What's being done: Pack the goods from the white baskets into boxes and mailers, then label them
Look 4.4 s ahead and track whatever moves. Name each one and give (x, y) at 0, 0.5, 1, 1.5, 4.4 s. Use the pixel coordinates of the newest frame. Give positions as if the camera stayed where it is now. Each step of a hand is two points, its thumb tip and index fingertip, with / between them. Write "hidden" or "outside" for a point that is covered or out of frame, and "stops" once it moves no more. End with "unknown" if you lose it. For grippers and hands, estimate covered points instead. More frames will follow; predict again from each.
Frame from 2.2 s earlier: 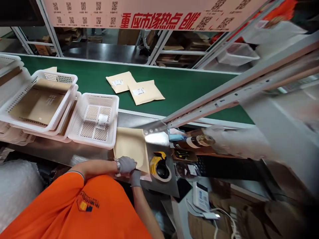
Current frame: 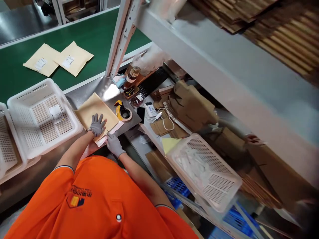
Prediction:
left hand: (105, 127)/(106, 120) (102, 126)/(104, 119) (102, 127)/(104, 121) (103, 128)/(105, 123) (102, 134)/(106, 127)

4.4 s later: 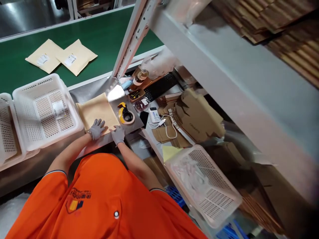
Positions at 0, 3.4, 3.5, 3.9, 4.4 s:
yellow padded mailer: (98, 116) (105, 122) stops
white shipping label: (59, 108) (123, 133) (125, 134) stops
left hand: (102, 134)/(107, 128) (130, 139)/(125, 136) unknown
right hand: (111, 129)/(114, 127) (138, 142)/(130, 141) (139, 146)/(131, 144) (135, 147)/(130, 144) (134, 145)/(130, 144)

